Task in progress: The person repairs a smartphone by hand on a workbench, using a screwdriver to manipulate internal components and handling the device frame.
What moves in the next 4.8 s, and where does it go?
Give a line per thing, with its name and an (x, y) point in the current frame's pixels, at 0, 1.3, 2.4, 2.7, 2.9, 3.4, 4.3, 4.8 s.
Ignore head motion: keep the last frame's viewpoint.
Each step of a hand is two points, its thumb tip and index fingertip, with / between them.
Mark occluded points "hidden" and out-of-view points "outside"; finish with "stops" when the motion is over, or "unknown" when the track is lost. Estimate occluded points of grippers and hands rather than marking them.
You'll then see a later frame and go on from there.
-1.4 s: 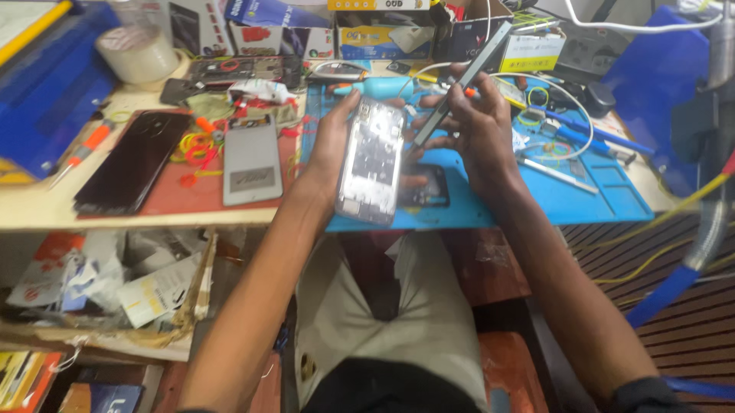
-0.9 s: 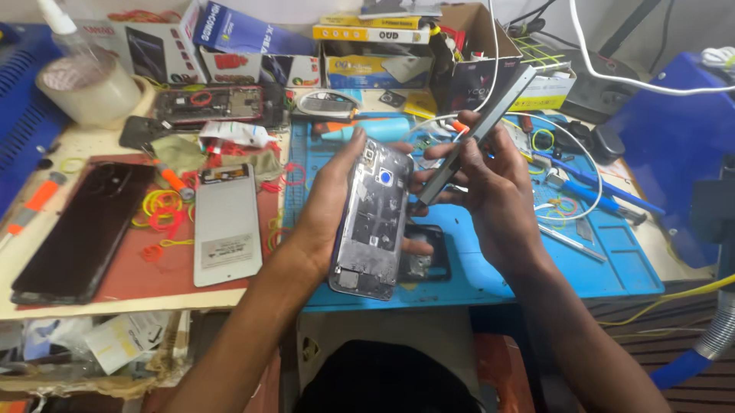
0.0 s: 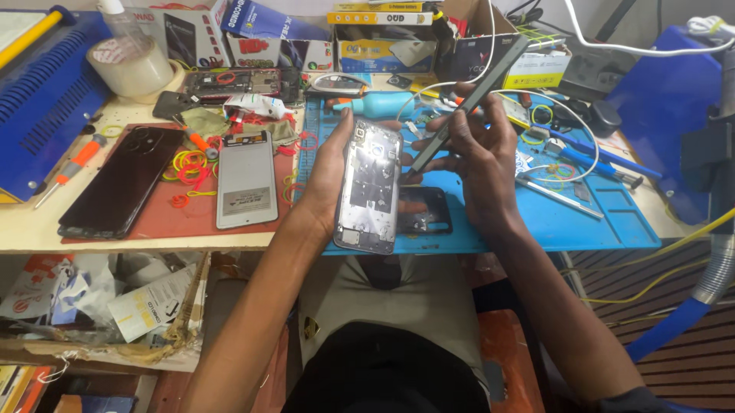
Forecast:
long grey electric screwdriver: (469, 104) (470, 111) (469, 117) (458, 123) (460, 125) (467, 121) (507, 115) (492, 121)
left hand: (344, 109)/(401, 126) (350, 114)/(405, 133) (350, 120)/(402, 136) (346, 122)/(404, 143) (347, 122)/(406, 145) (349, 119)/(407, 144) (354, 122)/(408, 142) (343, 118)/(400, 138)
right hand: (455, 112)/(457, 87) (461, 116)/(459, 92) (462, 117)/(457, 96) (458, 120)/(455, 97) (459, 120)/(456, 97) (465, 119)/(460, 96) (481, 122)/(499, 106) (460, 134)/(478, 108)

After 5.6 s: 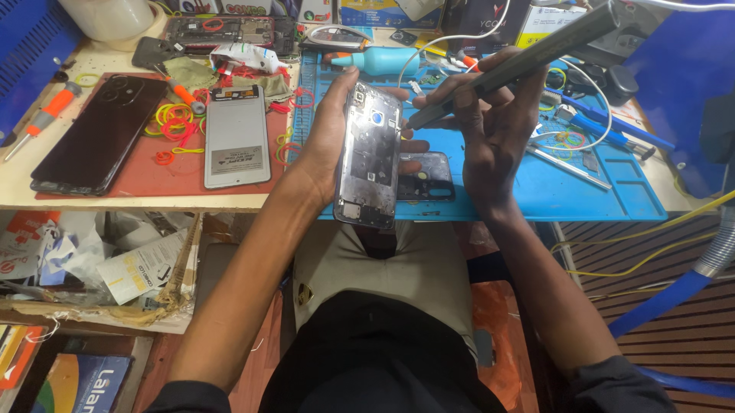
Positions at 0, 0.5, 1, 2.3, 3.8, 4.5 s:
smartphone with exposed back: (370, 155) (368, 154) (367, 153) (368, 154) (358, 150) (363, 132)
long grey electric screwdriver: (505, 71) (508, 67) (507, 67) (514, 69) (535, 62) (547, 65)
left hand: (347, 66)/(406, 98) (347, 67)/(406, 98) (347, 66)/(404, 96) (350, 66)/(408, 95) (445, 108)/(422, 125) (414, 55)/(411, 97)
right hand: (463, 87)/(487, 68) (467, 83)/(494, 56) (465, 82)/(492, 58) (474, 82)/(498, 61) (512, 67)/(531, 44) (523, 67)/(543, 48)

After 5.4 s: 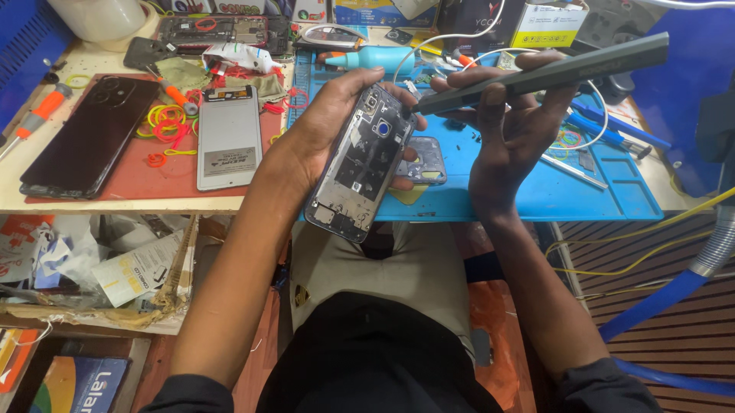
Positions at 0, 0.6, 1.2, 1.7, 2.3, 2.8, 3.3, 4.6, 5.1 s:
smartphone with exposed back: (362, 163) (361, 164) (361, 161) (363, 158) (365, 159) (366, 159) (366, 158) (366, 157) (362, 138)
long grey electric screwdriver: (535, 78) (532, 76) (529, 76) (532, 74) (531, 72) (526, 69) (525, 67) (507, 44) (539, 46)
left hand: (378, 68)/(410, 100) (377, 68)/(410, 105) (375, 65)/(414, 105) (364, 73)/(412, 99) (367, 74)/(413, 99) (370, 71)/(415, 99) (373, 73)/(415, 101) (375, 68)/(401, 97) (394, 34)/(411, 95)
right hand: (494, 85)/(520, 65) (488, 85)/(515, 62) (481, 85)/(509, 66) (484, 85)/(521, 55) (485, 83)/(516, 53) (486, 80)/(512, 61) (484, 78)/(508, 61) (468, 58)/(492, 40) (513, 51)/(527, 39)

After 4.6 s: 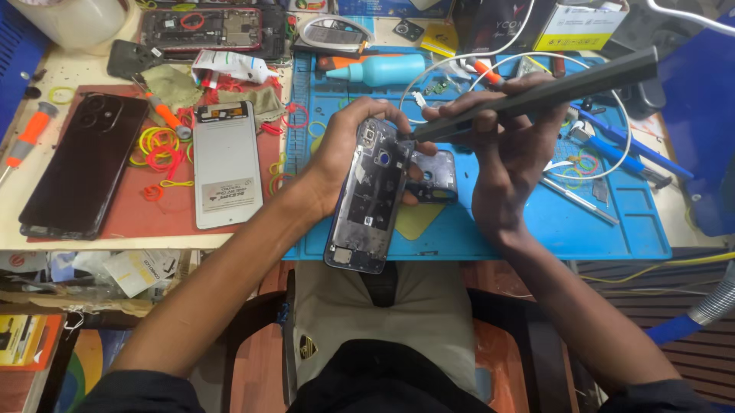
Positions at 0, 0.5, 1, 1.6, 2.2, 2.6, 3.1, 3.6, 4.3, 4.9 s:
smartphone with exposed back: (370, 195) (366, 181) (370, 197) (367, 179) (359, 194) (354, 197) (354, 197) (352, 198) (337, 173) (353, 193)
long grey electric screwdriver: (528, 100) (566, 95) (526, 101) (537, 103) (417, 135) (405, 129) (401, 124) (392, 122) (409, 133) (497, 85)
left hand: (381, 100)/(409, 130) (402, 77)/(420, 128) (460, 192)/(415, 121) (412, 77)/(433, 132) (396, 86)/(416, 139) (383, 76)/(413, 145) (375, 71)/(410, 153) (361, 71)/(410, 130) (329, 59)/(382, 106) (350, 77)/(406, 129)
right hand: (483, 113)/(513, 89) (535, 101)/(553, 81) (511, 104)/(532, 86) (519, 110)/(528, 82) (412, 147)/(421, 135) (411, 154)/(411, 130) (408, 150)/(413, 133) (412, 157)/(417, 129) (428, 171)/(423, 150) (507, 104)/(492, 62)

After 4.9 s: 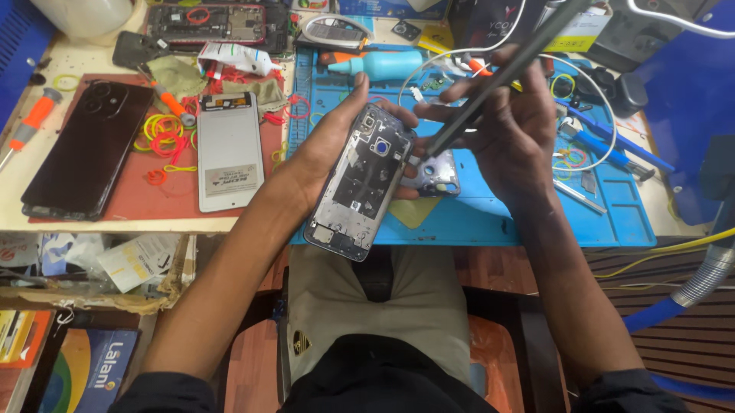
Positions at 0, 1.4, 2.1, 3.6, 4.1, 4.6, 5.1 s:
long grey electric screwdriver: (496, 79) (527, 112) (530, 115) (530, 120) (549, 114) (555, 76) (552, 83)
left hand: (358, 72)/(410, 122) (368, 80)/(409, 127) (377, 97)/(410, 127) (375, 99)/(407, 130) (380, 94)/(411, 129) (452, 147)/(416, 127) (442, 136)/(408, 123)
right hand: (505, 95)/(491, 58) (478, 118)/(503, 107) (482, 121)/(509, 108) (482, 125)/(511, 114) (503, 119)/(530, 101) (512, 88)/(536, 70) (509, 88)/(531, 76)

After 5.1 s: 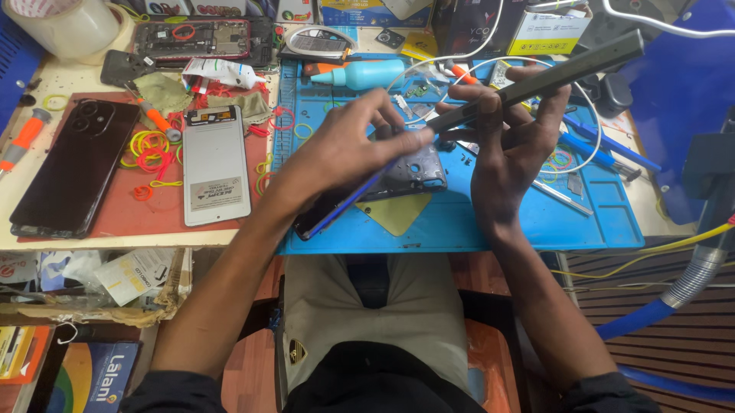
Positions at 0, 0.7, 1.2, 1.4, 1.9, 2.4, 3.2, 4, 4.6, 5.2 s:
smartphone with exposed back: (348, 195) (345, 157) (348, 161) (346, 157) (347, 186) (346, 179) (355, 171) (355, 171) (360, 163) (361, 120)
long grey electric screwdriver: (531, 86) (561, 69) (547, 189) (550, 115) (511, 20) (500, 24) (540, 64) (556, 77) (501, 69) (456, 83)
left hand: (425, 141)/(394, 128) (346, 65)/(395, 93) (348, 67)/(396, 94) (352, 68)/(399, 99) (382, 93)/(430, 148) (376, 88)/(449, 153) (359, 73)/(418, 107) (353, 60)/(420, 111) (341, 63)/(413, 83) (256, 52)/(312, 57)
right hand: (488, 92)/(511, 79) (532, 74)/(548, 59) (538, 194)/(549, 159) (564, 132)/(558, 97) (518, 22)/(501, 0) (509, 13)/outside (517, 75)/(549, 36) (531, 86)/(570, 46) (509, 79)/(485, 52) (438, 133)/(426, 113)

